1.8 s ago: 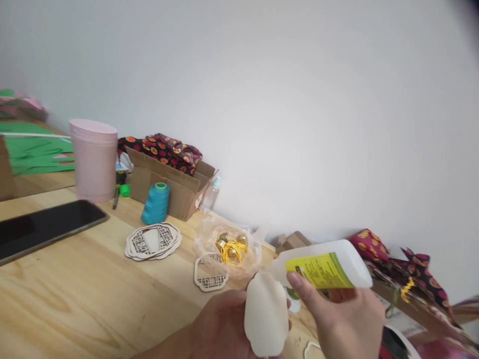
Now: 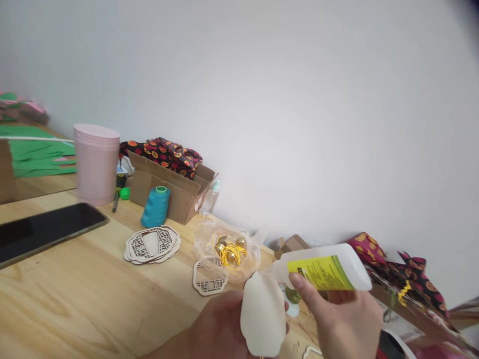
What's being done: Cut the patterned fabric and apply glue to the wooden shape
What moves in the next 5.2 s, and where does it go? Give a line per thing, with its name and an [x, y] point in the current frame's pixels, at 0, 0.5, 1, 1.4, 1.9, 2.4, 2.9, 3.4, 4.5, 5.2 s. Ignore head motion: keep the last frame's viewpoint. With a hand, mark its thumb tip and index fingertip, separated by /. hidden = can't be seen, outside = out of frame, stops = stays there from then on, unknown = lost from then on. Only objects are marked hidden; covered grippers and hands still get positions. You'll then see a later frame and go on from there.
pale wooden shape with yellow loop: [263, 314] [262, 313] [262, 313] [262, 313] [262, 312] [259, 303] [252, 296] [254, 298] [256, 300] [257, 302]
white glue bottle with yellow label: [320, 271] [305, 278] [308, 277] [306, 275] [307, 278] [389, 270] [320, 279] [312, 276] [322, 268] [312, 276]
left hand: [250, 293]/[281, 303] [251, 290]/[281, 298] [250, 282]/[282, 298] [248, 282]/[281, 299] [249, 282]/[279, 297] [241, 275]/[271, 283] [236, 269]/[264, 283] [240, 275]/[263, 284] [241, 273]/[270, 282] [242, 274]/[267, 286]
right hand: [295, 270]/[307, 270] [283, 278]/[297, 282] [284, 273]/[299, 278] [284, 275]/[299, 279] [282, 276]/[299, 280] [363, 263]/[379, 269] [294, 272]/[310, 250] [286, 273]/[299, 260] [297, 265]/[306, 265] [284, 275]/[299, 274]

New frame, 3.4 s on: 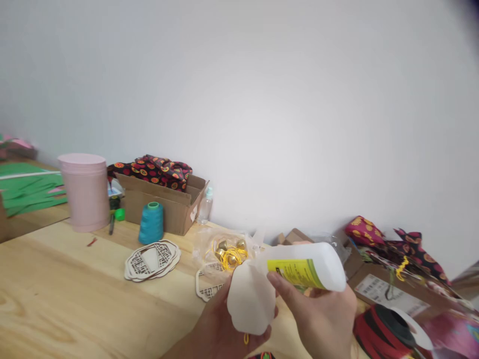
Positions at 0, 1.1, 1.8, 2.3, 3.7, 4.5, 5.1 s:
pale wooden shape with yellow loop: [251, 297] [253, 298] [254, 301] [250, 301] [250, 300] [251, 291] [264, 309]
white glue bottle with yellow label: [299, 267] [308, 258] [296, 268] [286, 276] [278, 279] [350, 300] [359, 322]
left hand: [236, 277]/[258, 282] [237, 275]/[265, 279] [239, 276]/[262, 284] [237, 274]/[264, 280] [240, 272]/[262, 279] [235, 270]/[262, 274] [252, 286]/[274, 291]
right hand: [273, 269]/[288, 254] [283, 259]/[295, 257] [270, 270]/[285, 267] [260, 284]/[274, 272] [253, 294]/[269, 277] [324, 294]/[339, 277] [331, 315]/[352, 289]

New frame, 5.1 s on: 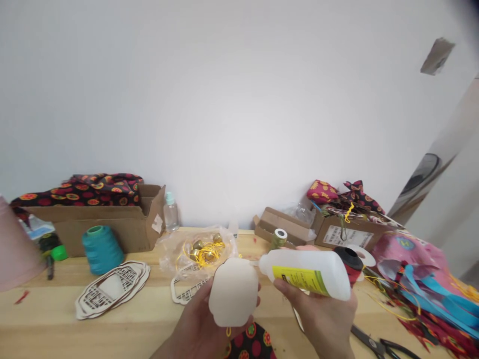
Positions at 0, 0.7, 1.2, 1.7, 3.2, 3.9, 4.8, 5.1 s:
pale wooden shape with yellow loop: [234, 292] [239, 299] [240, 301] [233, 290] [228, 285] [226, 282] [232, 293] [233, 294]
white glue bottle with yellow label: [303, 272] [299, 279] [294, 283] [305, 265] [297, 270] [294, 269] [303, 269] [302, 269]
left hand: [220, 277]/[241, 273] [228, 281]/[245, 278] [229, 285]/[242, 283] [216, 275]/[234, 269] [214, 271]/[235, 265] [210, 271]/[233, 262] [218, 275]/[243, 275] [221, 272]/[249, 275]
right hand: [279, 276]/[299, 246] [271, 282]/[290, 257] [266, 289]/[285, 261] [280, 269]/[293, 259] [272, 282]/[284, 270] [269, 285]/[282, 272] [278, 283]/[293, 278] [277, 285]/[293, 276]

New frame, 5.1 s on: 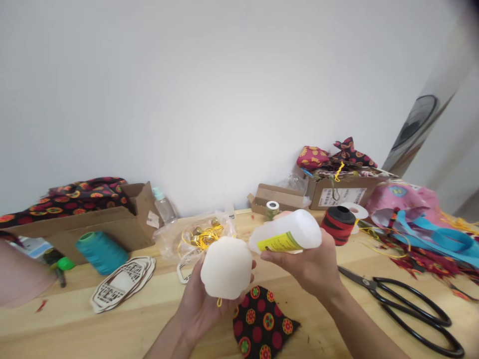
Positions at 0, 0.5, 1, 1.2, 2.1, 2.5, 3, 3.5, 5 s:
pale wooden shape with yellow loop: [226, 268] [216, 258] [214, 256] [214, 257] [214, 255] [196, 250] [222, 258] [224, 260] [227, 260]
white glue bottle with yellow label: [285, 233] [271, 246] [271, 248] [264, 258] [266, 253] [276, 233] [258, 270] [258, 273] [259, 274]
left hand: [212, 252]/[239, 249] [201, 252]/[217, 240] [199, 247]/[220, 238] [199, 249]/[213, 239] [199, 247]/[214, 239] [178, 250]/[192, 232] [210, 249]/[230, 244] [216, 252]/[235, 251] [216, 252]/[236, 250]
right hand: [262, 252]/[277, 241] [250, 274]/[261, 251] [251, 278]/[258, 251] [249, 285]/[257, 248] [248, 272]/[262, 239] [262, 240]/[273, 217] [231, 295]/[247, 255] [236, 304]/[251, 259] [238, 309]/[247, 262]

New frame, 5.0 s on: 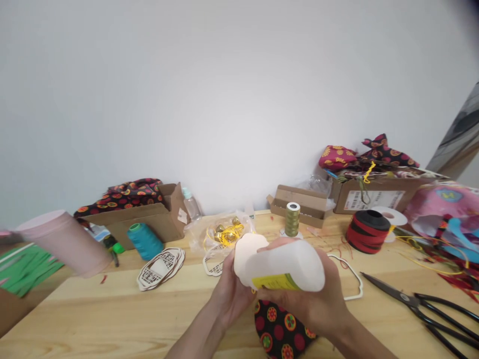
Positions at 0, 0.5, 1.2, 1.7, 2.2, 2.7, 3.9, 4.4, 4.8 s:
pale wooden shape with yellow loop: [249, 255] [249, 256] [243, 254] [224, 249] [250, 267] [256, 272] [235, 250] stops
white glue bottle with yellow label: [283, 268] [283, 264] [287, 258] [302, 237] [301, 264] [304, 246] [302, 246] [279, 266] [283, 260]
left hand: [239, 247]/[258, 247] [240, 246]/[257, 246] [232, 245]/[248, 238] [203, 248]/[223, 229] [236, 259]/[253, 249] [240, 263]/[253, 248] [218, 246]/[228, 232] [219, 245]/[234, 234] [217, 243]/[231, 226]
right hand: [263, 298]/[271, 256] [265, 292]/[274, 250] [266, 289]/[272, 254] [289, 243]/[294, 218] [270, 275]/[285, 244] [279, 258]/[293, 236] [275, 258]/[286, 244] [255, 281]/[269, 257] [258, 274]/[269, 256]

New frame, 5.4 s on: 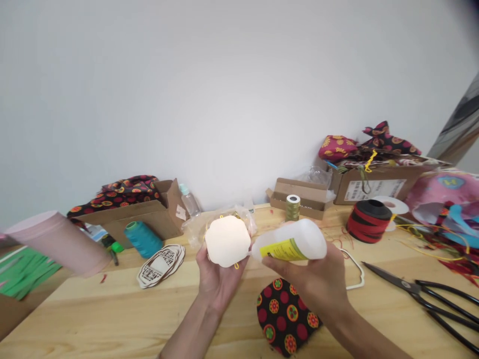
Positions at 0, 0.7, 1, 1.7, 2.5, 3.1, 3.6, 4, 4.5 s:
pale wooden shape with yellow loop: [228, 241] [231, 242] [233, 242] [235, 243] [230, 240] [227, 240] [237, 247] [244, 253] [238, 251]
white glue bottle with yellow label: [289, 243] [283, 250] [283, 252] [277, 257] [282, 253] [288, 242] [302, 230] [328, 217] [313, 229]
left hand: [209, 240]/[218, 219] [213, 240]/[226, 222] [217, 241]/[229, 223] [220, 239]/[235, 228] [214, 238]/[224, 221] [209, 239]/[216, 218] [214, 244]/[224, 227] [220, 247]/[242, 233] [213, 246]/[236, 231]
right hand: [263, 259]/[273, 251] [260, 267]/[271, 248] [259, 271]/[270, 248] [256, 282]/[269, 248] [258, 272]/[270, 248] [264, 255]/[274, 244] [276, 240]/[290, 227] [306, 218]/[316, 206] [322, 219]/[303, 220]

